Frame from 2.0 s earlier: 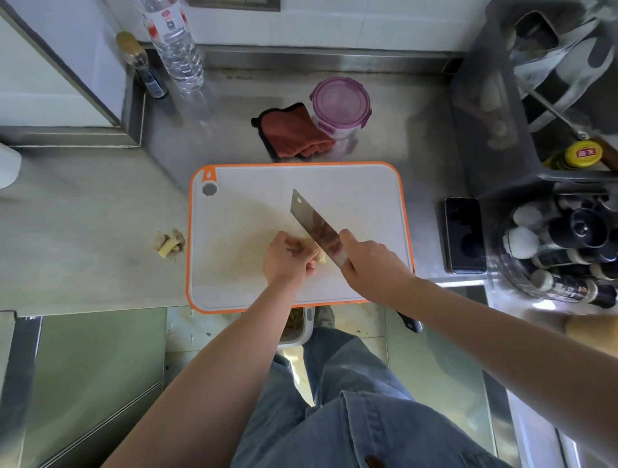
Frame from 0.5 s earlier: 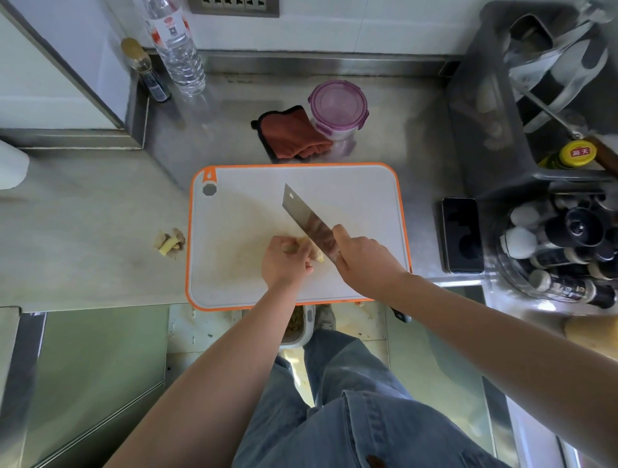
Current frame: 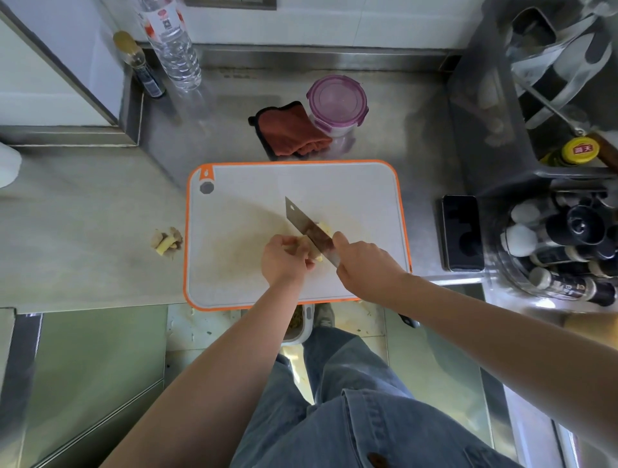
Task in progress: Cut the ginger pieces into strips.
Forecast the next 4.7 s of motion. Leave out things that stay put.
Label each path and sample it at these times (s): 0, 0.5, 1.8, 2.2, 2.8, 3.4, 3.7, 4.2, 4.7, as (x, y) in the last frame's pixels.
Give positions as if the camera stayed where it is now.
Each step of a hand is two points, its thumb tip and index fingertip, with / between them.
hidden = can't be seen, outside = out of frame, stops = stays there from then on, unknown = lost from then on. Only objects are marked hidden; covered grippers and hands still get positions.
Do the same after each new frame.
steel cleaver with black handle: (320, 238) (313, 219) (314, 226) (311, 228) (313, 234) (306, 232) (312, 239) (315, 211) (316, 228)
right hand: (344, 258)/(338, 246) (329, 236)/(330, 230) (332, 245)/(332, 237) (335, 244)/(331, 234) (338, 253)/(333, 239) (329, 254)/(324, 240) (336, 263)/(329, 247) (330, 233)/(330, 228) (338, 243)/(338, 237)

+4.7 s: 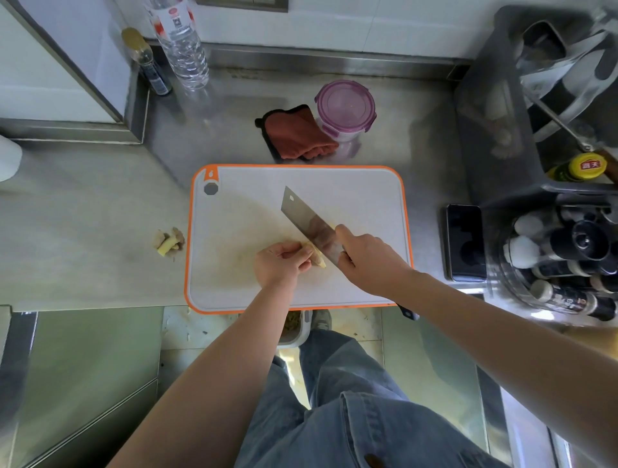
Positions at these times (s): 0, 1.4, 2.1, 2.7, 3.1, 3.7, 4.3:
steel cleaver with black handle: (321, 234) (305, 232) (303, 234) (323, 239) (334, 232) (328, 236) (312, 229)
peeled ginger chunk: (317, 257) (312, 255) (310, 255) (314, 258) (316, 263) (292, 246) (299, 254)
long stack of ginger slices: (325, 234) (325, 234) (325, 234) (340, 225) stops
left hand: (312, 251)/(304, 247) (310, 251)/(304, 246) (311, 251)/(304, 247) (310, 250)/(305, 245) (311, 248)/(310, 233) (297, 250)/(290, 253) (304, 252)/(303, 255)
right hand: (343, 250)/(344, 245) (326, 257)/(323, 246) (325, 257)/(320, 243) (340, 254)/(342, 250) (348, 248)/(348, 244) (342, 254)/(341, 247) (327, 251)/(327, 242)

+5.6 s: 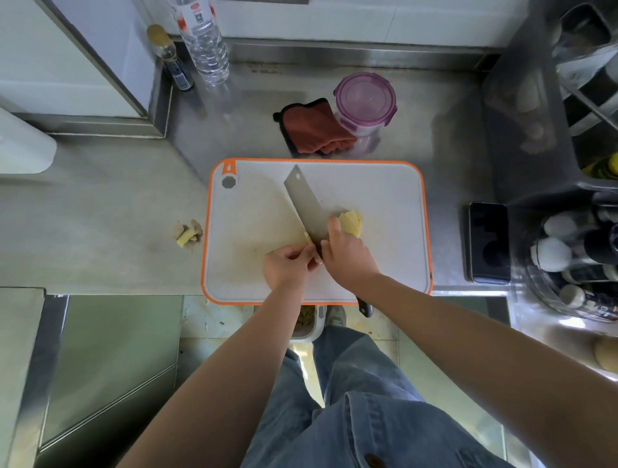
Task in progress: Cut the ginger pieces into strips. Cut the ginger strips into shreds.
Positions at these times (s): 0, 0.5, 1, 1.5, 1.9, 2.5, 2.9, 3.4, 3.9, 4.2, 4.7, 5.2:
steel cleaver with black handle: (313, 217) (325, 233) (322, 229) (326, 210) (379, 217) (399, 211) (395, 205) (391, 199) (388, 202) (377, 198) (374, 207) (384, 214)
peeled ginger chunk: (312, 244) (313, 245) (314, 243) (311, 248) (319, 246) (321, 245) (323, 244) (324, 244) (324, 244) (324, 244) (328, 240) (314, 233)
long stack of ginger slices: (350, 225) (350, 225) (350, 225) (350, 225) (350, 225) (361, 222) (346, 214) (304, 209) (266, 204) stops
short uneven stack of ginger slices: hidden hidden hidden hidden (354, 218) (354, 218) (354, 218) (354, 218) (334, 209) (292, 206) stops
left hand: (314, 248)/(315, 247) (314, 245)/(314, 250) (315, 245)/(319, 251) (307, 244)/(315, 252) (313, 249)/(320, 257) (343, 232)/(355, 207) (349, 225)/(342, 218) (308, 205)/(299, 192) (335, 207)/(329, 205) (290, 202)/(282, 200) (330, 243)/(323, 232) (317, 235)/(308, 241)
right hand: (327, 240)/(329, 233) (337, 253)/(336, 238) (334, 253)/(334, 242) (337, 230)/(338, 223) (387, 233)/(390, 234) (403, 226)/(405, 225) (398, 222)/(402, 223) (392, 213)/(396, 209) (393, 219)/(395, 219) (380, 215)/(383, 213) (378, 224)/(382, 220) (387, 230)/(392, 226)

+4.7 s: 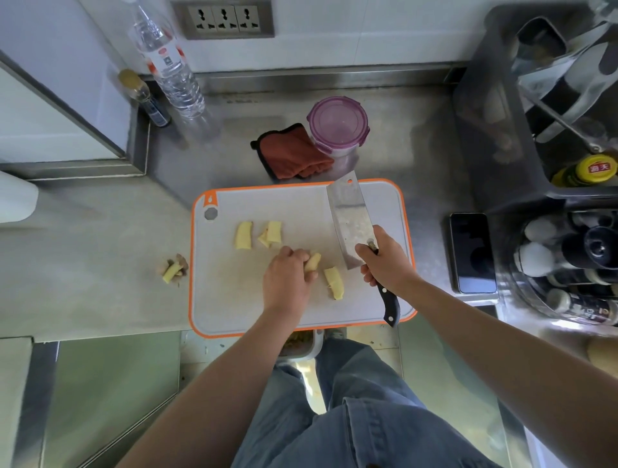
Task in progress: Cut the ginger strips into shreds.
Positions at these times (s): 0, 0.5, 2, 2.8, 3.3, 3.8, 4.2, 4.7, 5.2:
steel cleaver with black handle: (354, 228) (365, 234) (347, 239) (353, 241) (340, 233) (332, 241) (316, 261) (349, 251) (353, 238)
peeled ginger chunk: (313, 262) (298, 257) (290, 268) (290, 268) (289, 269) (290, 268) (299, 265) (333, 255) (333, 255)
flat ginger slab: (334, 283) (334, 283) (289, 259) (289, 261) (289, 263) (290, 263) (298, 261) (331, 251) (331, 251)
left hand: (314, 267)/(307, 255) (301, 259)/(293, 266) (293, 258)/(277, 255) (302, 258)/(297, 259) (240, 240)/(244, 243) (278, 259)/(275, 260) (303, 265)/(299, 269) (333, 253)/(334, 268) (333, 251)/(332, 262)
right hand: (360, 244)/(363, 240) (369, 250)/(374, 246) (351, 254)/(354, 249) (358, 254)/(363, 254) (346, 249)/(349, 246) (339, 256)/(340, 252) (331, 285)/(333, 281) (367, 271)/(365, 266) (370, 259)/(371, 258)

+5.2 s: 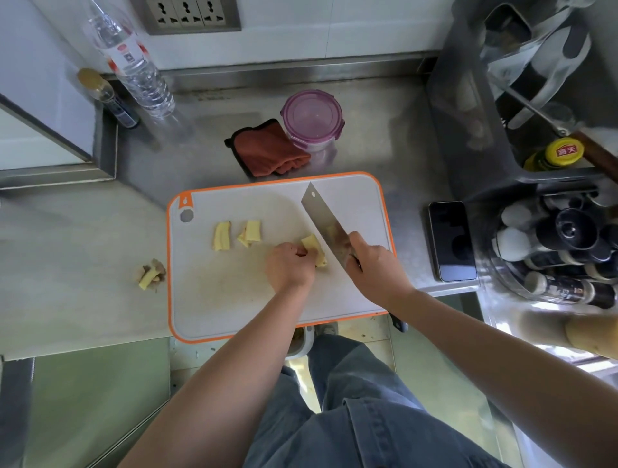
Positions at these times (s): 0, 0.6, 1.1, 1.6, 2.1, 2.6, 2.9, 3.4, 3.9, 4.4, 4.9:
steel cleaver with black handle: (332, 233) (341, 236) (331, 240) (329, 233) (322, 235) (316, 222) (321, 232) (315, 226) (316, 227) (313, 221) (317, 229)
left hand: (314, 248)/(314, 259) (324, 249)/(299, 238) (314, 259)/(305, 243) (309, 257)/(303, 244) (306, 256)/(307, 251) (308, 252)/(307, 245) (307, 254)/(306, 245) (304, 254)/(302, 253) (308, 253)/(306, 242) (306, 255)/(302, 253) (308, 255)/(307, 246)
right hand: (351, 253)/(351, 251) (362, 255)/(364, 253) (350, 259)/(351, 257) (348, 252)/(349, 251) (339, 260)/(338, 253) (329, 246)/(330, 239) (337, 256)/(334, 247) (330, 255)/(330, 250) (329, 250)/(329, 244) (327, 246)/(328, 243) (331, 254)/(331, 249)

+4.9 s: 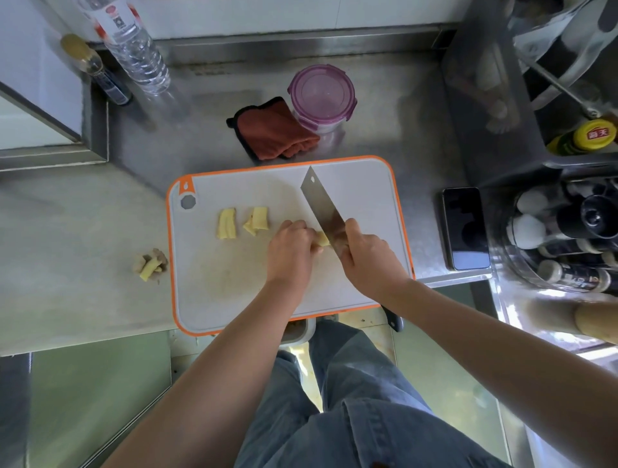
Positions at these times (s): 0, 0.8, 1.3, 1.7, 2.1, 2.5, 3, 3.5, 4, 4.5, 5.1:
steel cleaver with black handle: (329, 217) (324, 209) (321, 218) (325, 202) (324, 210) (322, 221) (311, 209) (319, 220) (313, 216) (317, 222) (314, 217)
left hand: (318, 244)/(316, 234) (318, 242)/(314, 233) (315, 244)/(315, 239) (318, 247)/(312, 238) (308, 253)/(306, 236) (304, 251)/(311, 242) (303, 256)/(303, 256) (305, 260)/(307, 253) (307, 258)/(304, 257) (304, 258)/(307, 252) (306, 257)/(301, 255)
right hand: (344, 243)/(344, 238) (338, 235)/(339, 232) (338, 246)/(336, 236) (337, 227)/(339, 225) (339, 238)/(340, 234) (341, 247)/(339, 237) (329, 236)/(328, 224) (337, 247)/(336, 236) (329, 244)/(331, 235) (334, 249)/(332, 237) (329, 246)/(331, 239)

